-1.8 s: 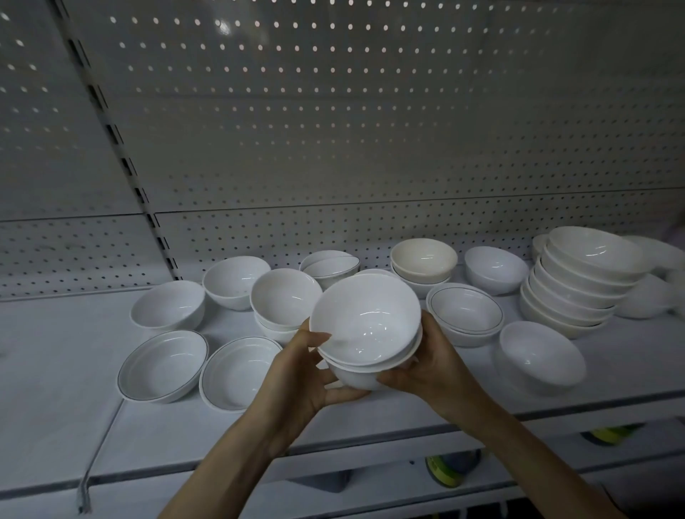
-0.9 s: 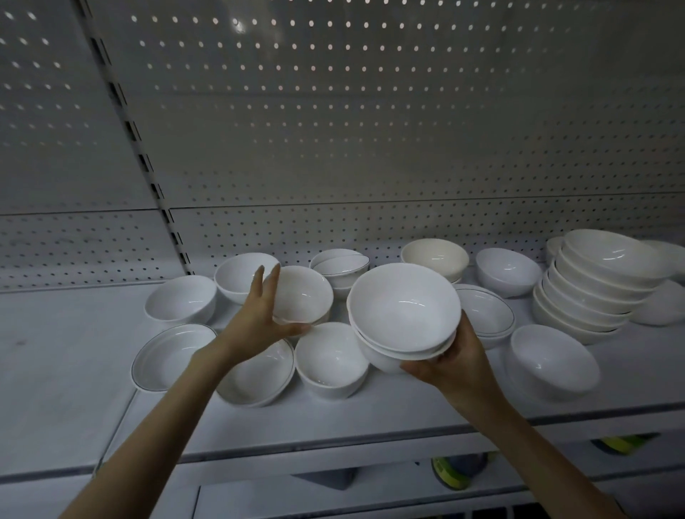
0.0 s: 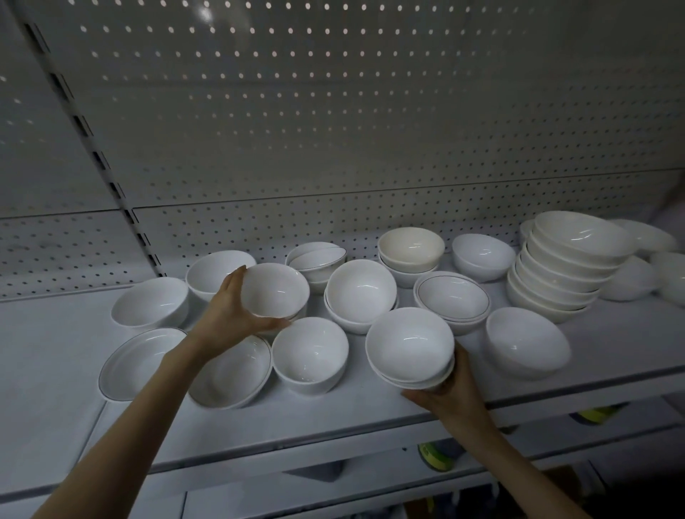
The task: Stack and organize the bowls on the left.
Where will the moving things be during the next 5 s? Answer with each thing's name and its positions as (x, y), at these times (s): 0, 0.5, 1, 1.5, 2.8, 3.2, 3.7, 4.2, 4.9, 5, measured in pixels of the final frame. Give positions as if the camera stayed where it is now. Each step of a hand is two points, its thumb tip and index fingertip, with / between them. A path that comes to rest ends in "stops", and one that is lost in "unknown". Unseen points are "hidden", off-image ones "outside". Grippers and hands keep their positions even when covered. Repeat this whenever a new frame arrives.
pair of nested white bowls: (410, 350) (412, 350) (419, 354) (417, 378) stops
plain white bowl: (275, 292) (274, 268) (382, 294) (417, 324) (415, 367) stops
plain white bowl: (361, 290) (361, 290) (361, 290) (361, 290) (361, 290) (361, 290) (360, 288) (365, 266) (394, 265) (401, 268)
left hand: (289, 321)/(254, 263) (289, 299)/(248, 241) (401, 344)/(349, 258) (431, 368)/(395, 295) (402, 356)/(372, 291) (322, 282)/(325, 268) (332, 292)/(333, 288) (333, 263)/(337, 248) (350, 270)/(360, 248) (352, 273)/(362, 251)
right hand: (399, 416)/(424, 337) (402, 418)/(427, 336) (417, 383)/(436, 316) (434, 362)/(439, 308) (428, 301)/(434, 277) (383, 277)/(383, 257) (389, 278)/(381, 265) (392, 250)/(386, 237) (418, 309)/(415, 230) (426, 316)/(427, 235)

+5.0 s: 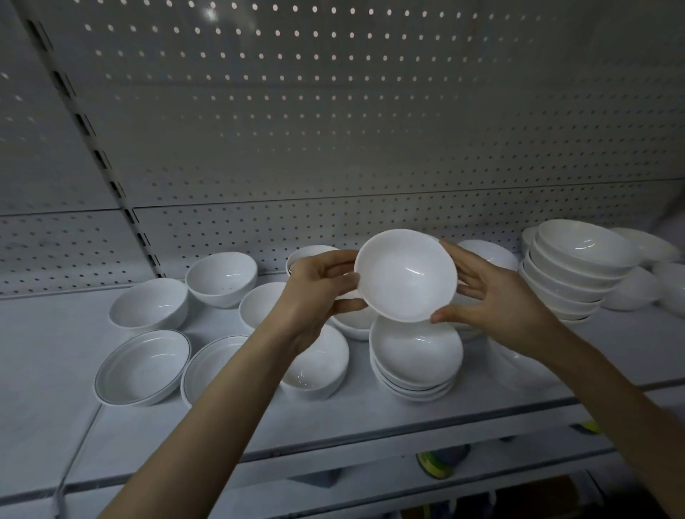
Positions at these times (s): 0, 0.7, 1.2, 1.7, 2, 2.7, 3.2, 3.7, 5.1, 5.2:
plain white bowl: (406, 275) (418, 334) stops
shallow white bowl with dark rim: (309, 253) (309, 253) (309, 253) (309, 253) (309, 253) (303, 260) (302, 262) (304, 242) (45, 436) (65, 427)
left hand: (355, 278)/(366, 256) (375, 327)/(379, 299) (421, 353)/(386, 302) (422, 361)/(393, 306) (352, 327)/(347, 298) (244, 310)/(241, 293) (242, 307)/(250, 303) (192, 361)/(183, 332) (157, 423)/(165, 401) (141, 427)/(144, 408)
right hand: (429, 324)/(432, 242) (444, 372)/(445, 304) (440, 367)/(444, 312) (447, 363)/(441, 311) (443, 279)/(434, 261) (328, 282)/(316, 269) (328, 277)/(323, 277) (333, 242)/(331, 240) (224, 403)/(215, 402) (237, 401)/(220, 402)

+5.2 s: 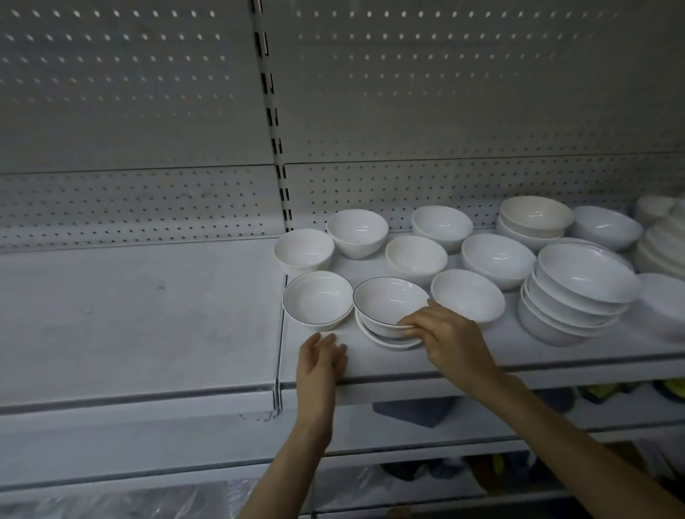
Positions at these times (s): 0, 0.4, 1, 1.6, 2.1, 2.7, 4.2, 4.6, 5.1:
shallow white bowl with dark rim: (391, 305) (397, 302) (410, 293) (428, 293) (428, 293) (428, 293) (400, 325) (376, 328) (368, 332)
shallow white bowl with dark rim: (318, 300) (318, 300) (318, 299) (316, 290) (396, 286) (400, 297) (392, 297) (370, 299) (366, 300)
shallow white bowl with thin rim line: (386, 340) (386, 340) (386, 340) (386, 340) (386, 340) (386, 340) (391, 343) (373, 344) (373, 344)
left hand: (334, 343)/(328, 330) (289, 318)/(288, 307) (296, 311)/(296, 290) (294, 306)/(289, 282) (364, 294)/(366, 270) (362, 292)/(360, 269) (403, 332)/(373, 284) (380, 334)/(350, 282) (380, 339)/(343, 280)
right hand: (416, 326)/(404, 325) (433, 338)/(409, 329) (402, 346)/(399, 330) (406, 335)/(397, 308) (403, 317)/(424, 265) (407, 320)/(427, 276) (412, 320)/(428, 288) (396, 325)/(405, 293) (407, 324)/(403, 312)

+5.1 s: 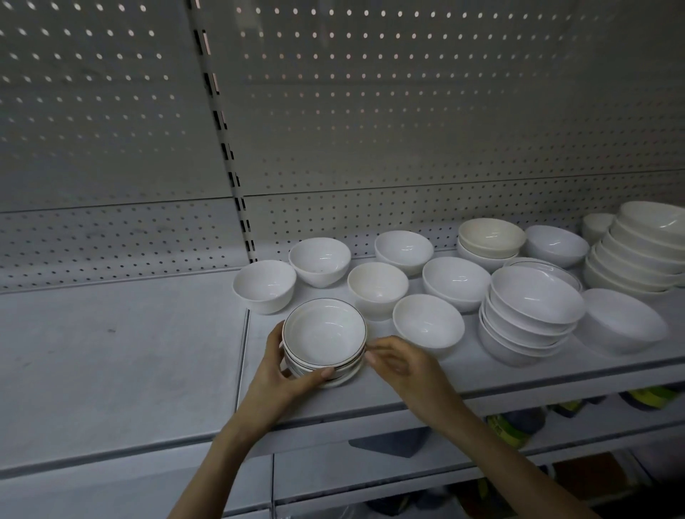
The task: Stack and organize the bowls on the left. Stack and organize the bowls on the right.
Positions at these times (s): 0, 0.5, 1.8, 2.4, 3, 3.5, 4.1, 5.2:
pair of nested white bowls: (520, 345) (520, 345) (520, 345) (520, 345) (520, 345) (520, 345) (520, 345) (537, 344)
deep white cup-shaped bowl: (428, 324) (427, 324) (383, 285) (386, 245) (380, 269) stops
left hand: (335, 377)/(300, 315) (335, 374)/(302, 316) (387, 294)/(374, 257) (373, 260)/(374, 229) (375, 292)/(371, 255) (370, 290)/(364, 262) (368, 321)/(356, 266) (571, 358)/(512, 284)
right hand: (366, 358)/(361, 345) (418, 357)/(419, 348) (395, 294)/(394, 270) (391, 254)/(400, 226) (381, 290)/(393, 256) (380, 292)/(392, 259) (432, 334)/(453, 272) (551, 348)/(550, 287)

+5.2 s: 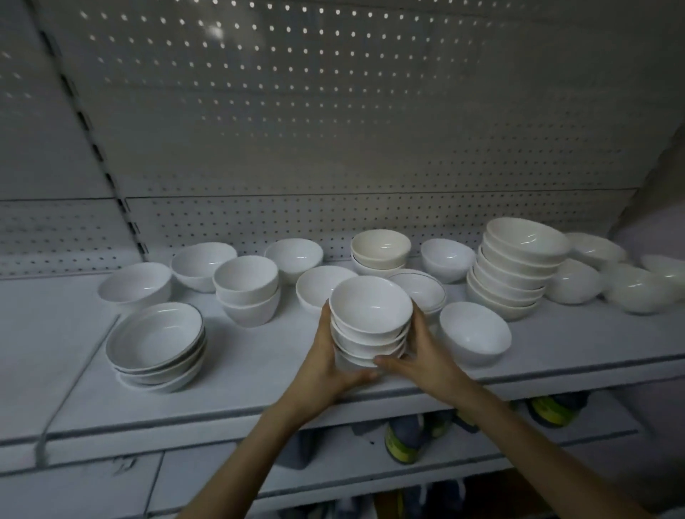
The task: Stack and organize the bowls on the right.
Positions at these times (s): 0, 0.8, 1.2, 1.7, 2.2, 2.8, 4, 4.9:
pair of nested white bowls: (369, 354) (317, 366) (288, 361) (297, 366) stops
plain white bowl: (369, 338) (316, 350) (286, 346) (289, 349) stops
plain white bowl: (370, 307) (316, 315) (285, 313) stops
shallow white bowl with double rim line: (420, 290) (420, 290) (420, 290) (420, 290) (409, 288) (407, 276) (121, 307) (144, 329)
left hand: (385, 369)/(343, 293) (326, 376)/(283, 302) (298, 380)/(261, 301) (293, 350)/(249, 285) (293, 347)/(254, 289) (301, 336)/(241, 263) (112, 351)/(91, 285) (124, 364)/(135, 306)
right hand: (368, 358)/(388, 297) (320, 376)/(338, 306) (291, 370)/(314, 299) (396, 313)/(401, 292) (403, 313)/(407, 309) (412, 279)/(406, 276) (127, 343)/(147, 282) (148, 368)/(170, 312)

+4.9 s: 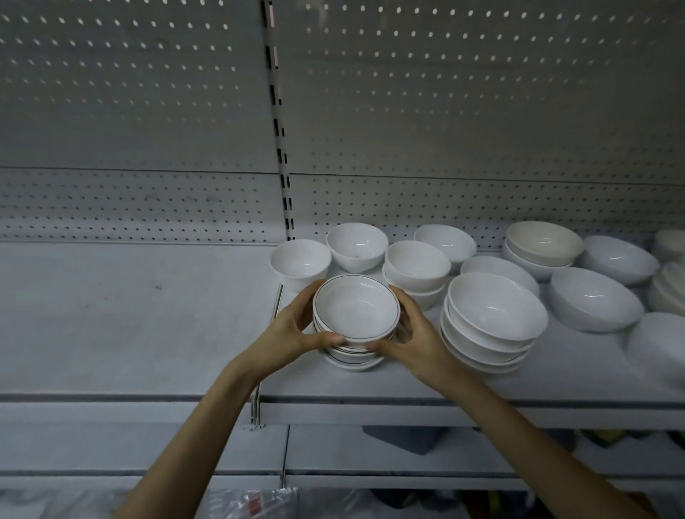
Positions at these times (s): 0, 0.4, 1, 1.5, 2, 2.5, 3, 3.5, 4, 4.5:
shallow white bowl with dark rim: (352, 356) (352, 356) (352, 356) (352, 356) (352, 356) (327, 347) stops
shallow white bowl with dark rim: (353, 347) (353, 347) (353, 347) (353, 347) (348, 343) (327, 336) stops
shallow white bowl with thin rim line: (353, 366) (353, 366) (353, 366) (353, 366) (353, 366) (327, 358) stops
shallow white bowl with double rim line: (356, 309) (357, 308) (357, 307) (354, 308) (354, 307) (331, 300) stops
left hand: (346, 342)/(339, 285) (348, 347)/(339, 283) (352, 350)/(327, 277) (349, 350)/(326, 275) (324, 303)/(329, 278) (303, 300)/(311, 277) (325, 306)/(312, 270) (436, 274)/(417, 236) (527, 379)/(467, 281) (523, 377)/(464, 294)
right hand: (366, 348)/(374, 294) (369, 343)/(375, 295) (371, 339)/(377, 292) (367, 339)/(374, 294) (361, 330)/(369, 301) (339, 323)/(348, 293) (383, 357)/(383, 324) (583, 301)/(573, 290) (587, 336)/(591, 311) (608, 319)/(595, 313)

